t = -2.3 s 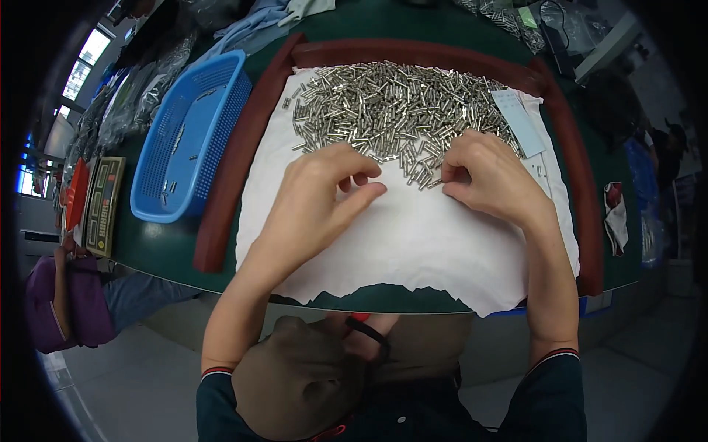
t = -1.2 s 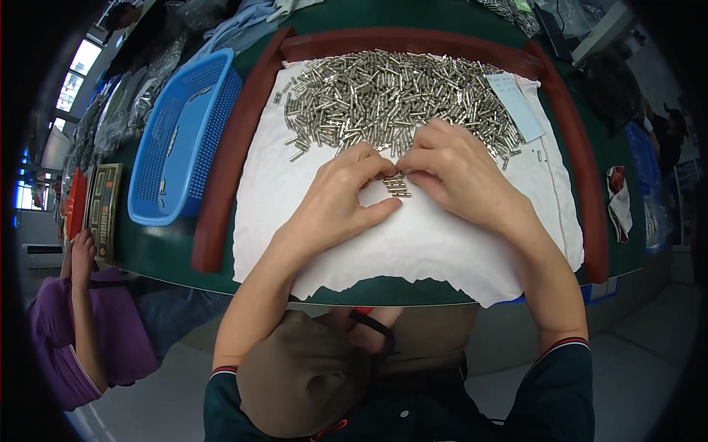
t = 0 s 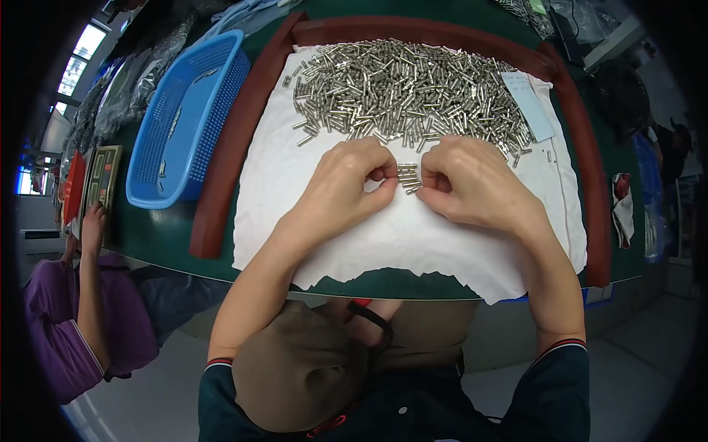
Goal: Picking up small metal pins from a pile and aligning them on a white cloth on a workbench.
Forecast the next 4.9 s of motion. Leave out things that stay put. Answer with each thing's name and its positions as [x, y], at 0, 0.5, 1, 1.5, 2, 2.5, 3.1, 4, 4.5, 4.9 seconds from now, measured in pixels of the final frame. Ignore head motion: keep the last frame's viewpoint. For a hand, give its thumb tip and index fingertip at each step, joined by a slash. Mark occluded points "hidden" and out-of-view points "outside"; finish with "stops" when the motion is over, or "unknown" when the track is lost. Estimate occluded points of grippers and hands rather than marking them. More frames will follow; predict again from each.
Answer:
first bunch of small metal pins: [409, 178] [410, 178] [409, 177] [407, 164] [406, 163] [412, 177] [410, 175] stops
left hand: [385, 183]/[383, 177] [385, 175]/[383, 169] [379, 168]/[376, 165] [375, 162]/[372, 159] [375, 161]/[377, 154] [375, 169]/[388, 164] [376, 169]/[389, 157] stops
right hand: [428, 187]/[438, 186] [435, 184]/[446, 181] [423, 187]/[424, 160] [420, 158]/[419, 149] [427, 161]/[415, 153] [433, 163]/[421, 161] [423, 192]/[442, 179] [432, 170]/[422, 164] [439, 177]/[414, 165] [438, 180]/[417, 170]

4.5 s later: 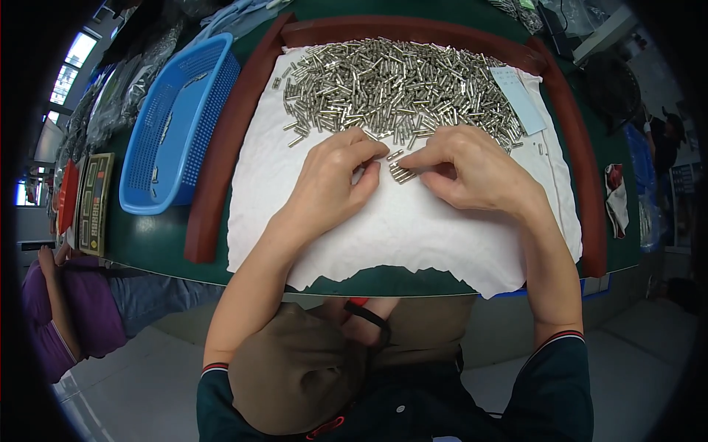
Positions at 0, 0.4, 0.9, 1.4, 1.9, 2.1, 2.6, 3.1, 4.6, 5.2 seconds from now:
right hand: [431, 173]/[405, 162] [430, 177]/[408, 167] [428, 171]/[404, 158] [428, 169]/[404, 158] [430, 173]/[411, 168] [426, 175]/[409, 168] [430, 174]/[410, 168] [427, 177]/[405, 166] [437, 184]/[413, 175] [442, 189]/[421, 182]

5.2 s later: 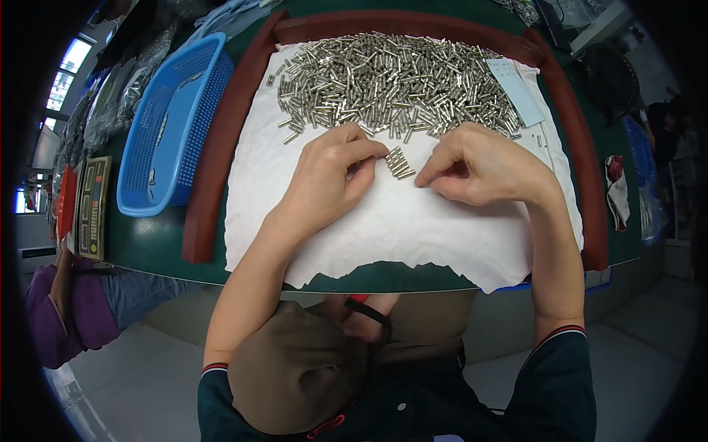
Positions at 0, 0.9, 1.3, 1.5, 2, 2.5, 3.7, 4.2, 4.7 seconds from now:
first bunch of small metal pins: [399, 164] hidden hidden hidden hidden hidden hidden [395, 136] [393, 135]
left hand: [361, 161]/[378, 151] [380, 172]/[379, 162] [368, 161]/[373, 151] [371, 160]/[372, 153] [376, 157]/[376, 150] [407, 153]/[398, 153] [379, 154]/[384, 143] [388, 136]/[407, 132] [379, 124]/[405, 137]
right hand: [441, 182]/[419, 174] [424, 131]/[415, 125] [420, 127]/[411, 120] [421, 129]/[412, 124] [421, 134]/[416, 131] [425, 145]/[431, 138] [398, 147]/[402, 144] [395, 158]/[387, 119] [385, 152]/[375, 118]

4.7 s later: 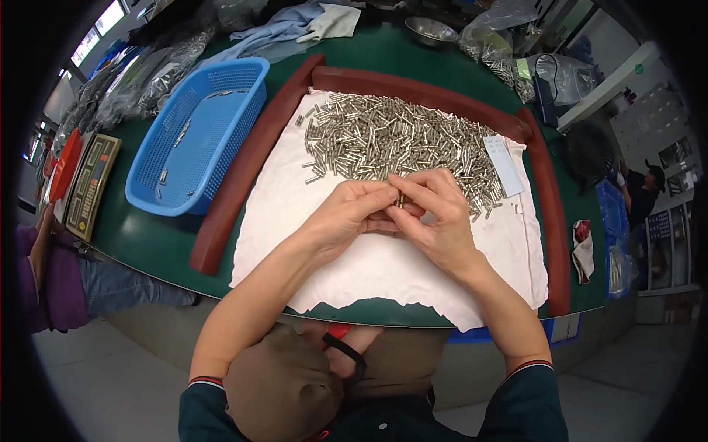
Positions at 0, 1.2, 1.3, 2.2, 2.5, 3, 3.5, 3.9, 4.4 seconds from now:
first bunch of small metal pins: [399, 198] [183, 127] hidden hidden hidden hidden hidden hidden hidden
second bunch of small metal pins: hidden hidden hidden hidden [374, 186] [388, 216] [390, 219] stops
left hand: [391, 187]/[408, 200] [180, 127]/[174, 115] [190, 131]/[182, 118] [375, 191]/[353, 185] [364, 191]/[354, 186] [368, 212]/[370, 202] [369, 205]/[369, 200] [368, 201]/[369, 196] [370, 225]/[376, 211]
right hand: [390, 211]/[388, 181] [396, 231]/[397, 226] [393, 224]/[396, 219] [390, 212]/[396, 203] [398, 224]/[401, 217] [396, 222]/[404, 212] [397, 215]/[399, 209] [396, 218]/[395, 212] [408, 227]/[413, 224]

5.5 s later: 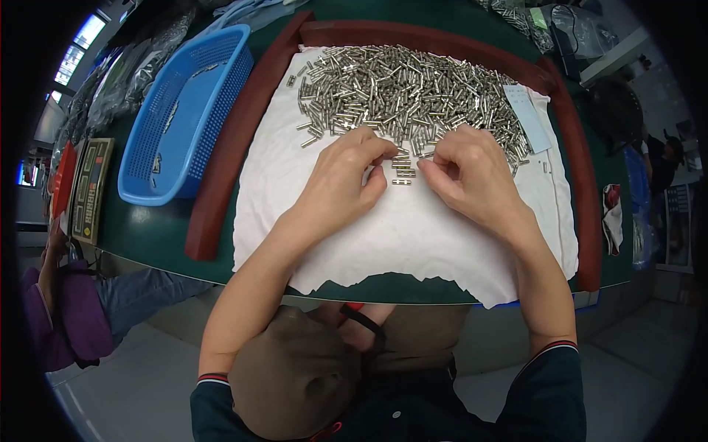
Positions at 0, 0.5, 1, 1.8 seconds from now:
right hand: [422, 169]/[440, 175] [421, 168]/[435, 176] [409, 164]/[427, 171] [406, 187]/[433, 187]

